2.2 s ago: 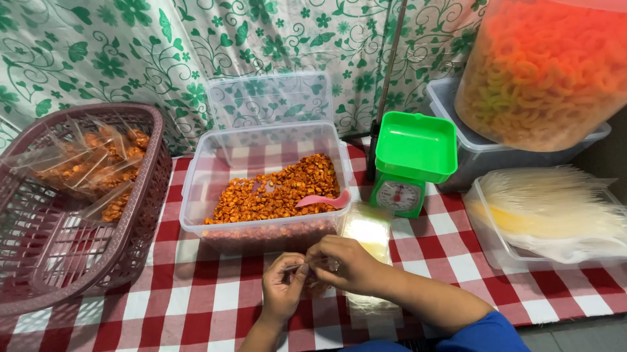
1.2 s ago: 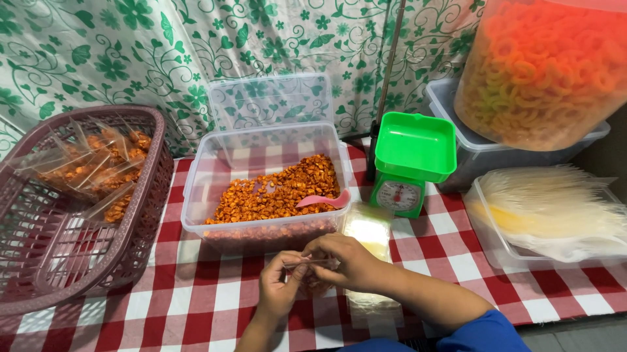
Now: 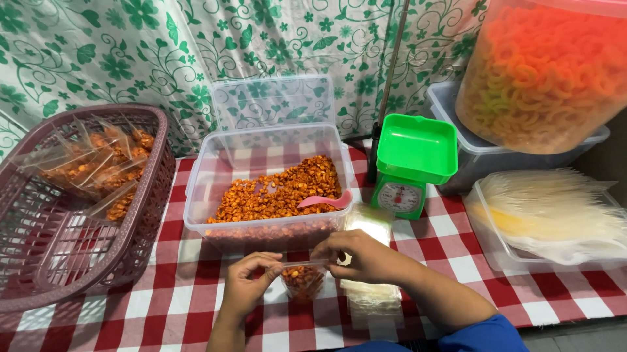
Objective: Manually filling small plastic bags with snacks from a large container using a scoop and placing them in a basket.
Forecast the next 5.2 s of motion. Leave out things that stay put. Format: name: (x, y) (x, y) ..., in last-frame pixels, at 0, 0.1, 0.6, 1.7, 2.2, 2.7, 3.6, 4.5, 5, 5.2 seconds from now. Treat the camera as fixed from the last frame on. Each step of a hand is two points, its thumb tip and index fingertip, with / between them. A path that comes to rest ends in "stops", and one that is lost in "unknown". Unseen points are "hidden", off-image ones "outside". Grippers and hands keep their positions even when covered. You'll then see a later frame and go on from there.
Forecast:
clear plastic bag filled with orange snacks: (303, 280) (302, 280) (302, 280) (300, 280) (300, 280) (298, 280) (297, 280) (296, 278) (287, 287) (268, 296)
left hand: (282, 269)/(281, 269) (281, 268)/(277, 270) (274, 267)/(274, 267) (256, 260)/(251, 268) (250, 259)/(252, 271) (251, 261)/(257, 271) (253, 265)/(258, 276) (280, 307)/(283, 260) (302, 303)/(284, 268) (277, 319)/(262, 278)
right hand: (326, 268)/(313, 258) (326, 268)/(313, 260) (328, 267)/(315, 260) (318, 272)/(311, 260) (317, 272)/(309, 261) (317, 271)/(308, 262) (314, 275)/(305, 265) (307, 273)/(298, 259) (290, 278)/(298, 275) (270, 280)/(279, 276)

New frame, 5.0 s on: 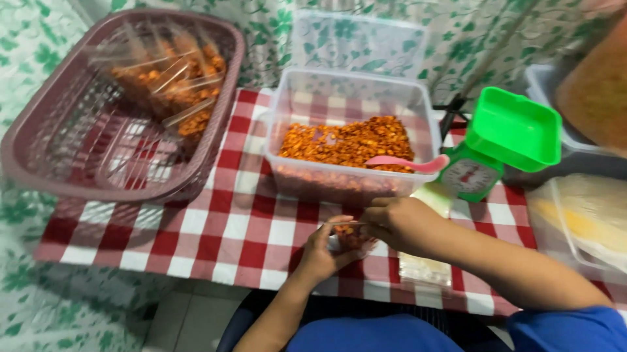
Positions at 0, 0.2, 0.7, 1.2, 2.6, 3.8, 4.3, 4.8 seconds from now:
clear plastic bag filled with orange snacks: (351, 237) (347, 241) (174, 115) (102, 95) (119, 100) stops
left hand: (362, 255)/(350, 219) (342, 264)/(330, 223) (221, 244)/(254, 221) (248, 214)/(261, 217) (229, 214)/(238, 212) (233, 214)/(243, 214) (241, 213)/(249, 212) (244, 214)/(253, 210)
right hand: (365, 229)/(373, 228) (357, 226)/(367, 225) (193, 68)/(200, 75) (105, 61)/(110, 65) (356, 219)/(342, 197) (423, 254)/(425, 215) (417, 270)/(415, 221) (417, 247)/(417, 225)

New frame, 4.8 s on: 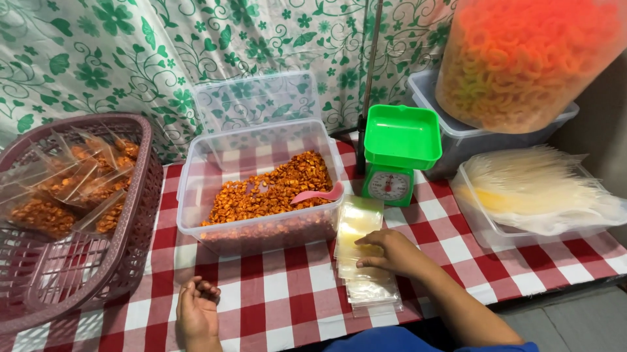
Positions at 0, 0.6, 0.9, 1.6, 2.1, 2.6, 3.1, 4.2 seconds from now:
empty clear plastic bag: (359, 243) (358, 246) (356, 257) (318, 253) (321, 255) (306, 258) (300, 255) (302, 253)
left hand: (192, 286)/(200, 279) (273, 262)/(279, 256) (334, 278)/(322, 244) (351, 265)/(300, 227) (358, 278)/(307, 230) (358, 279)/(322, 231) (343, 264)/(319, 230) (321, 262)/(309, 237)
right hand: (357, 268)/(355, 245) (361, 249)/(358, 248) (379, 245)/(374, 244) (333, 260)/(324, 245) (338, 247)/(319, 244) (330, 256)/(325, 241) (334, 246)/(339, 234) (333, 274)/(319, 245)

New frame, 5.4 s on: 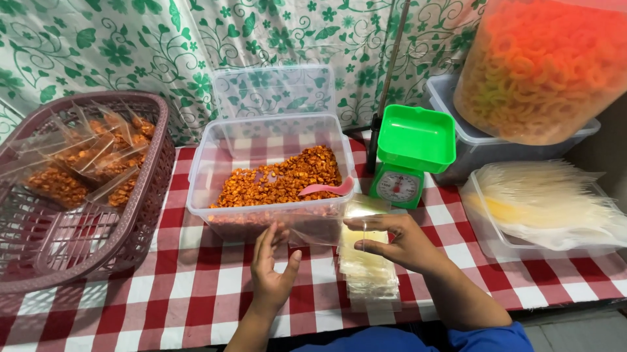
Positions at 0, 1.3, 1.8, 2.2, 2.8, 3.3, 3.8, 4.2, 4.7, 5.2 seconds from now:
empty clear plastic bag: (312, 231) (307, 232) (306, 231) (303, 239) (303, 241) stops
left hand: (296, 253)/(275, 223) (276, 245)/(274, 231) (275, 245)/(272, 230) (274, 246)/(268, 241) (274, 244)/(272, 243) (273, 247)/(270, 251) (273, 248)/(271, 243) (268, 246)/(273, 242) stops
right hand: (355, 249)/(347, 225) (348, 250)/(338, 224) (345, 250)/(335, 225) (345, 254)/(333, 231) (347, 256)/(335, 233) (349, 257)/(337, 232) (349, 259)/(337, 234) (347, 260)/(334, 235) stops

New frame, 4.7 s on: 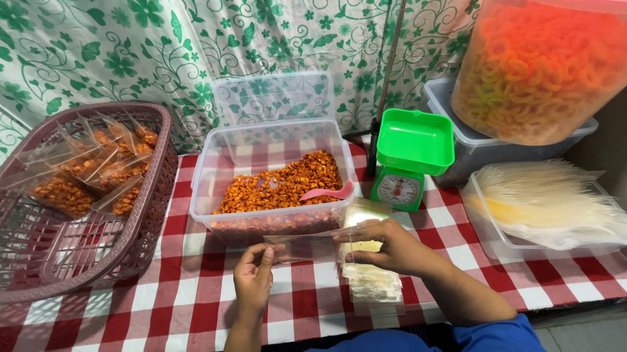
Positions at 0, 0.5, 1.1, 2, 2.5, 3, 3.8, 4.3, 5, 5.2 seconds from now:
left hand: (270, 251)/(274, 252) (270, 251)/(273, 250) (267, 253)/(272, 254) (266, 257)/(269, 258) (265, 255)/(268, 257) (263, 254)/(273, 252) (260, 258)/(266, 263) (265, 253)/(271, 247) (261, 255)/(268, 255) (260, 256)/(266, 256)

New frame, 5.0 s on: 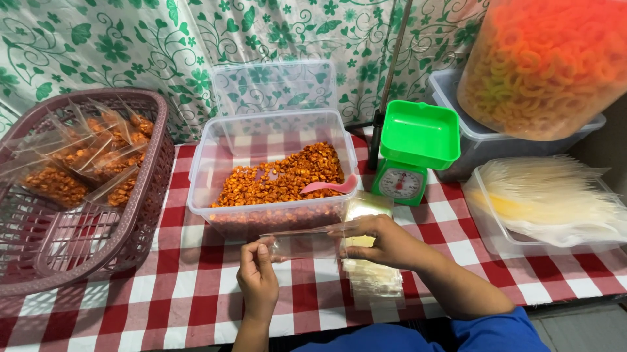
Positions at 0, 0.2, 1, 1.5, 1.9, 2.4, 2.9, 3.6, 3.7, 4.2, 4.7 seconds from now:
empty clear plastic bag: (301, 244) (300, 245) (300, 245) (300, 244) (301, 243) (302, 244) (292, 247) (290, 257) (288, 257) (286, 257) (253, 261)
pink plastic scoop: (329, 186) (329, 186) (329, 186) (329, 186) (329, 186) (329, 186) (325, 186) (316, 180) (311, 179) (289, 182) (289, 172)
left hand: (261, 249)/(268, 249) (260, 249)/(267, 249) (259, 250)/(266, 251) (259, 250)/(265, 250) (256, 256)/(238, 243) (336, 246)/(314, 218) (316, 264)/(290, 220) (314, 267)/(277, 229) (313, 267)/(276, 228) (309, 268)/(271, 229) (280, 273)/(229, 230)
right hand: (341, 257)/(327, 232) (342, 257)/(328, 234) (343, 256)/(331, 237) (342, 256)/(329, 232) (344, 256)/(332, 233) (317, 249)/(320, 248) (324, 176)/(319, 161) (327, 172)/(333, 176) (311, 179)/(327, 179) (294, 191)/(309, 189) (289, 173)/(295, 177)

